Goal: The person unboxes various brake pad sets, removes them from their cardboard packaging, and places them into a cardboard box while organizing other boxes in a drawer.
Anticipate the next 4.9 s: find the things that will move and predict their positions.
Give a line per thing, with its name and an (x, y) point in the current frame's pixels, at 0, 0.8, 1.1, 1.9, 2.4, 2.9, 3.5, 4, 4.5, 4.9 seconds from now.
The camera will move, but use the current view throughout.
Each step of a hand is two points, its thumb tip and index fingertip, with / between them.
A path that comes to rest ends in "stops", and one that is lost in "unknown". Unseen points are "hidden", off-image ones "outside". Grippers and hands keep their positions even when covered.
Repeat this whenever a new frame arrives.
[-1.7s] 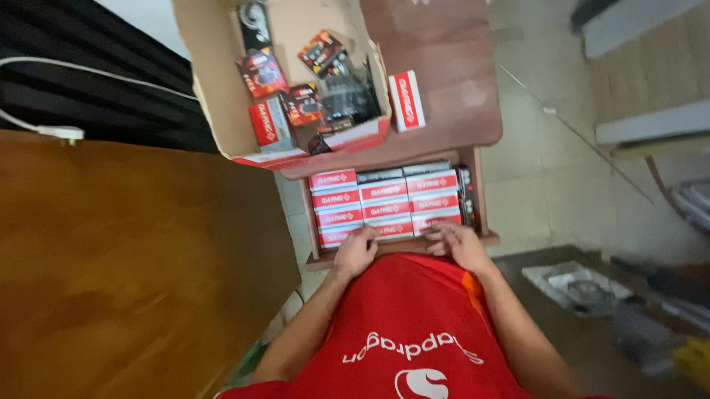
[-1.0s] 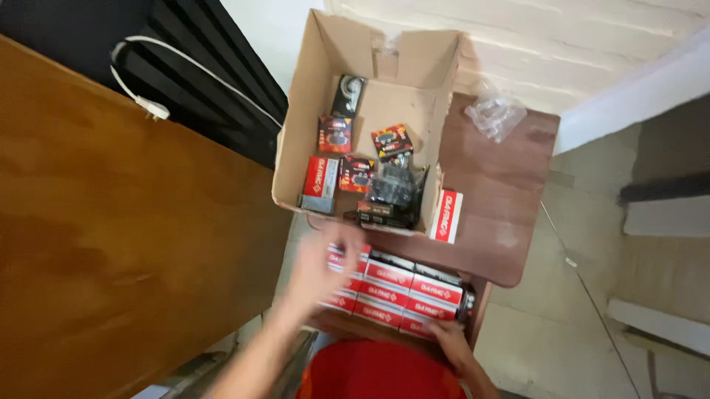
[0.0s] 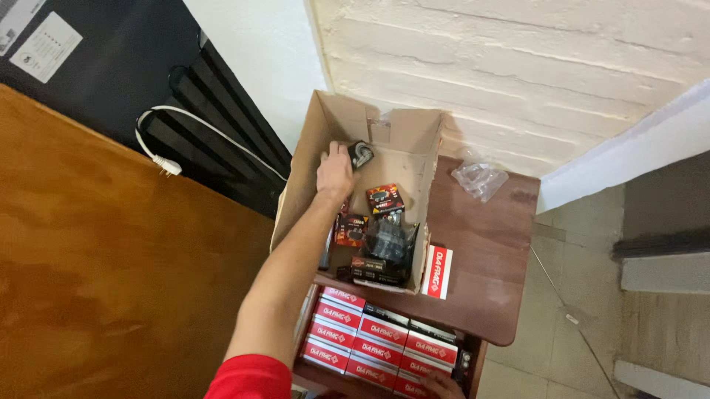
black brake pad box: (357, 155) (393, 339) (380, 380) outside outside outside outside outside outside outside
left hand: (353, 171)/(345, 151) (365, 365)/(359, 285) (343, 361)/(375, 304) (384, 388)/(406, 378) (392, 383)/(415, 358) (401, 389)/(421, 357) (400, 395)/(413, 379) outside outside outside
right hand: (420, 378)/(418, 376) (434, 387)/(438, 316) outside/(415, 380) outside outside outside outside outside (419, 389)/(417, 394) outside/(396, 381)

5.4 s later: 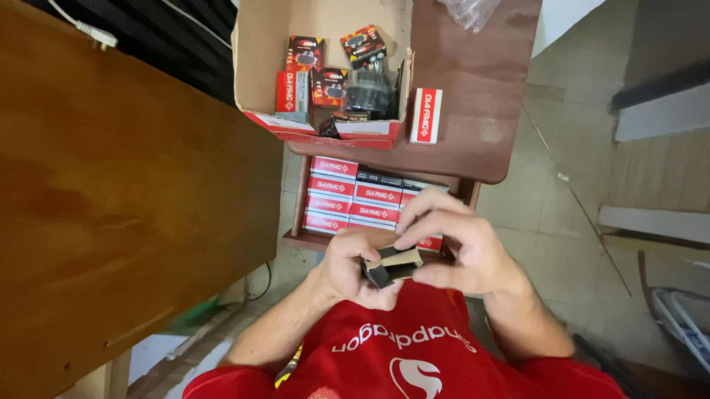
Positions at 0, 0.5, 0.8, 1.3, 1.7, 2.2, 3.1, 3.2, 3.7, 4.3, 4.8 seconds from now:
black brake pad box: (392, 267) (388, 230) (379, 235) (370, 231) (382, 237) (389, 238) (393, 243) (392, 243) (401, 247) (378, 242) (341, 238)
pair of dark brake pads: hidden hidden hidden (400, 237) (416, 233) (426, 232) (403, 240) (402, 237) (402, 250) (380, 247) hidden
left hand: (405, 282)/(375, 263) (391, 249)/(387, 220) (377, 256)/(371, 224) (372, 251)/(369, 222) (394, 257)/(403, 216) (402, 258)/(409, 212) (408, 270)/(402, 198) (406, 264)/(404, 198) (419, 270)/(423, 215) (391, 265)/(398, 209) (340, 225)/(375, 200)
right hand: (414, 288)/(399, 249) (397, 244)/(398, 220) (386, 247)/(372, 215) (392, 248)/(395, 223) (410, 246)/(412, 214) (423, 243)/(434, 223) (410, 246)/(412, 234) (408, 248)/(409, 232) (412, 250)/(409, 247) (389, 255)/(390, 245) (350, 250)/(350, 243)

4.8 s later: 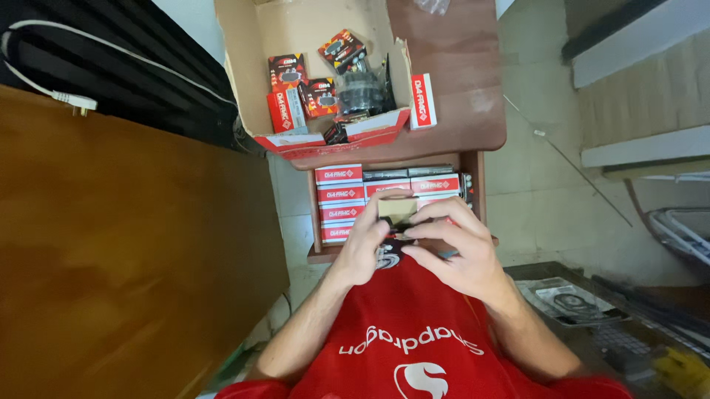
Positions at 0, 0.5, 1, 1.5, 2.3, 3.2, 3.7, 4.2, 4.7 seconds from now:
black brake pad box: (392, 233) (397, 217) (404, 243) (408, 259) (406, 249) (398, 252) (386, 242) (388, 238) (393, 232)
left hand: (388, 221)/(408, 190) (386, 184)/(409, 189) (392, 209)/(424, 197) (382, 208)/(425, 214) (388, 199)/(418, 205) (398, 221)/(414, 208) (390, 223)/(396, 216) (383, 223)/(387, 211) (383, 220)/(390, 203)
right hand: (406, 241)/(405, 234) (413, 222)/(410, 218) (418, 221)/(415, 209) (421, 239)/(423, 235) (413, 235)/(415, 227) (399, 236)/(411, 201) (389, 254)/(386, 228) (392, 248)/(392, 231) (397, 243)/(397, 227)

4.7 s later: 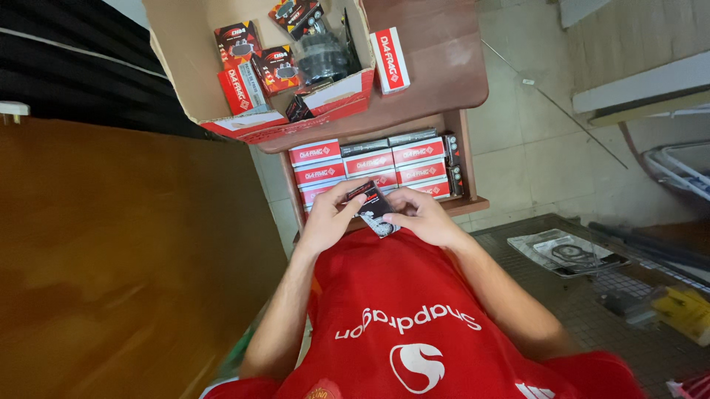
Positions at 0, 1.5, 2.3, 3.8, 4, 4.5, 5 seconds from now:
black brake pad box: (375, 209) (354, 146) (360, 148) stops
black brake pad box: (304, 105) (304, 105) (304, 105) (361, 87) (389, 73) (421, 63) (425, 59)
left hand: (362, 198)/(368, 178) (362, 223)/(362, 213) (347, 222)/(348, 219) (324, 166)/(340, 159) (333, 169)/(345, 161) (339, 181)/(346, 174) (339, 187)/(344, 182)
right hand: (381, 220)/(380, 203) (371, 157)/(359, 140) (368, 169)/(355, 158) (405, 68)/(406, 32) (440, 57)/(445, 26) (441, 39)/(432, 29) (439, 34)/(432, 31)

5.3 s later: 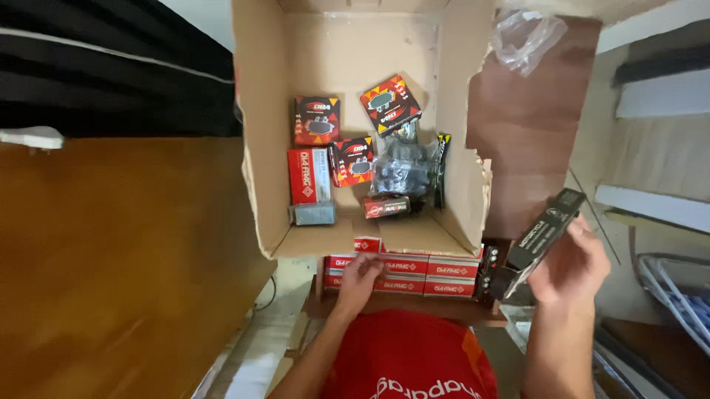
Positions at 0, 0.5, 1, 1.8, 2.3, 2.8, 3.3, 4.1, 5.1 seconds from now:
black brake pad box: (537, 244) (540, 220) (544, 235) (529, 241) (522, 242) (544, 260) (454, 337) (479, 331) (501, 217)
pair of dark brake pads: hidden (416, 204) (416, 204) hidden hidden (398, 201) (384, 320) (420, 310) (474, 318)
left hand: (378, 265)/(384, 261) (394, 264)/(394, 259) (407, 263)/(405, 260) (413, 213)/(415, 218) (419, 205)/(414, 204) (395, 212)/(392, 195) (384, 316)/(392, 306) (424, 312)/(432, 304) (471, 311)/(475, 301)
right hand: (570, 226)/(558, 211) (576, 204)/(568, 198) (574, 227)/(555, 212) (559, 231)/(541, 216) (555, 232)/(541, 217) (579, 248)/(569, 235) (464, 299)/(457, 286) (496, 304)/(508, 289) (490, 359)/(509, 316)

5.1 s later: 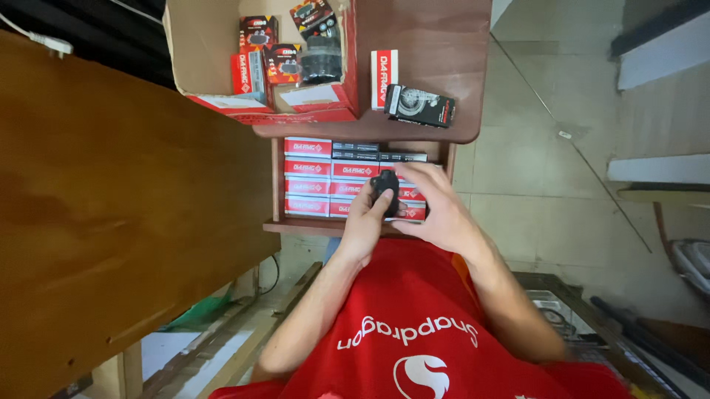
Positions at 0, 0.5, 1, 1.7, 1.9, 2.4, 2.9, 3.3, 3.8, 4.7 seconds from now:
black brake pad box: (420, 106) (420, 106) (420, 106) (420, 106) (420, 106) (420, 106) (416, 108) (374, 160) (314, 219) (300, 232)
pair of dark brake pads: (385, 192) (373, 205) (369, 200) (340, 198) (345, 195) (387, 207) (450, 195) (448, 195) (334, 185) (320, 236)
left hand: (387, 191)/(393, 184) (369, 199)/(382, 189) (333, 198)/(351, 187) (343, 210)/(357, 192) (351, 208)/(363, 190) (381, 222)/(391, 174) (417, 118)/(403, 128) (380, 179)/(361, 173) (356, 243)/(331, 187) (332, 249)/(314, 218)
right hand: (394, 221)/(398, 164) (373, 232)/(372, 180) (414, 228)/(404, 171) (331, 219)/(332, 180) (339, 214)/(338, 178) (396, 217)/(400, 200) (458, 200)/(459, 193) (453, 202)/(450, 186) (345, 191)/(345, 171) (340, 238)/(326, 224)

